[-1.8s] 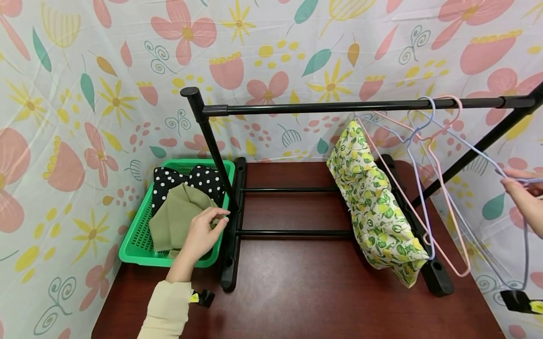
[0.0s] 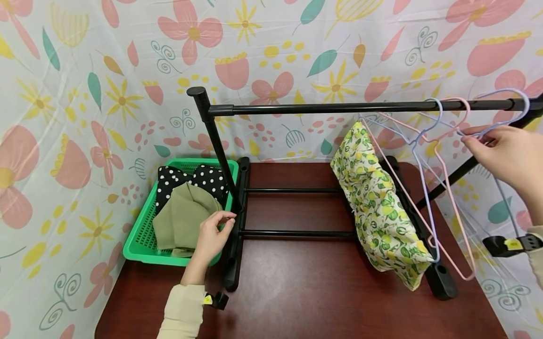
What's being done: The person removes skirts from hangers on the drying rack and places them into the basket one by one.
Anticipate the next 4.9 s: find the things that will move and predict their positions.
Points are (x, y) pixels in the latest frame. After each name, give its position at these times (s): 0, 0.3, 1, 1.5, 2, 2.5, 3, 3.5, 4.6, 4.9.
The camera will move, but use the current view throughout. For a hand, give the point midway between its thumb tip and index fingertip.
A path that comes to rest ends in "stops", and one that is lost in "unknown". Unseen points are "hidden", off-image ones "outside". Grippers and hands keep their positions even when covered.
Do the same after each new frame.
light blue plastic hanger: (462, 137) (452, 137) (441, 142) (442, 143) (441, 143) (469, 145) stops
left hand: (244, 218) (243, 217) (244, 218) (245, 218) (244, 218) (246, 217) (251, 215) (257, 213) (267, 213) (268, 214)
right hand: (488, 146) (477, 146) (466, 153) (465, 153) (459, 150) (477, 146) (473, 147) (447, 143) (423, 153) (426, 153)

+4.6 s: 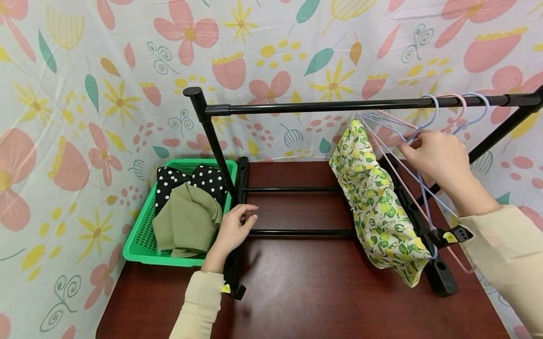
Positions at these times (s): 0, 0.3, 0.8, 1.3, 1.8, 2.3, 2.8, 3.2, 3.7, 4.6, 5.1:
lavender-blue plastic hanger: (406, 143) (409, 142) (400, 142) (392, 141) (388, 137) (378, 133) (371, 126) (371, 125) (365, 127) (351, 126) (352, 127)
lemon-print skirt: (375, 203) (376, 204) (370, 205) (367, 205) (365, 201) (359, 197) (351, 193) (351, 192) (347, 192) (335, 191) (336, 191)
left hand: (266, 212) (267, 213) (273, 212) (276, 213) (279, 214) (284, 215) (295, 215) (308, 211) (316, 209) (316, 197) (319, 196)
right hand: (420, 150) (423, 150) (410, 146) (411, 148) (406, 144) (396, 140) (386, 133) (385, 132) (382, 135) (361, 129) (361, 128)

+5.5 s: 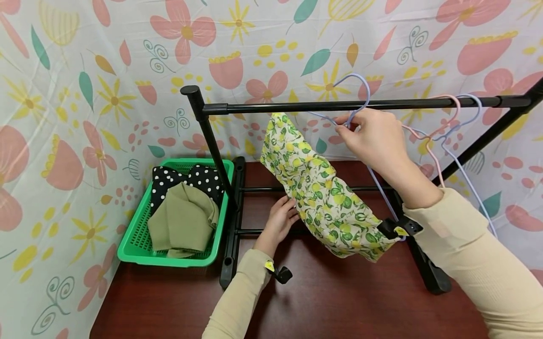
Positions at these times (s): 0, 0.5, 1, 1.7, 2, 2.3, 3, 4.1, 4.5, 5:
lavender-blue plastic hanger: (338, 125) (336, 124) (339, 124) (345, 125) (347, 126) (348, 126) (348, 129) (350, 133) stops
lemon-print skirt: (320, 189) (319, 189) (320, 190) (313, 192) (309, 191) (305, 190) (302, 186) (302, 182) stops
left hand: (300, 197) (305, 195) (305, 196) (295, 201) (287, 199) (281, 199) (272, 191) (259, 170) (253, 166) (246, 164)
right hand: (346, 127) (347, 128) (352, 131) (354, 128) (359, 133) (364, 136) (356, 129) (358, 132) (363, 135) (366, 139)

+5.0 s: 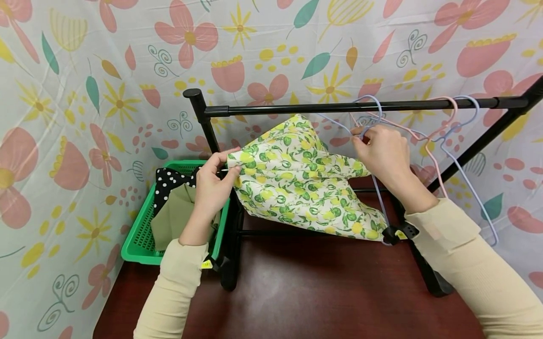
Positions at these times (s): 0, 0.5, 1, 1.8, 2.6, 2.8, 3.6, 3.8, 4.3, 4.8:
lavender-blue plastic hanger: (353, 135) (354, 135) (354, 136) (353, 135) (355, 135) (357, 135) (368, 135) (367, 135) (372, 136) (377, 137)
lemon-print skirt: (301, 181) (301, 181) (298, 182) (290, 177) (268, 177) (246, 177) (191, 197) (184, 198) (165, 200) (170, 203)
left hand: (247, 165) (241, 163) (239, 163) (227, 155) (203, 145) (192, 145) (127, 159) (114, 159) (96, 165) (109, 169)
right hand: (365, 140) (364, 140) (362, 136) (361, 138) (366, 140) (367, 138) (381, 143) (379, 145) (389, 147) (389, 143)

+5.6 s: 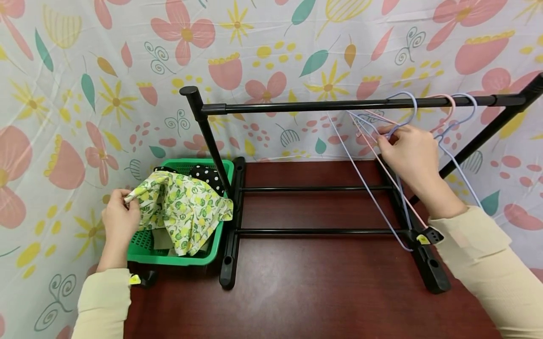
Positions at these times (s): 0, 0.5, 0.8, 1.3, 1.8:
left hand: (140, 195) (178, 196) (190, 202) (200, 211) (203, 216)

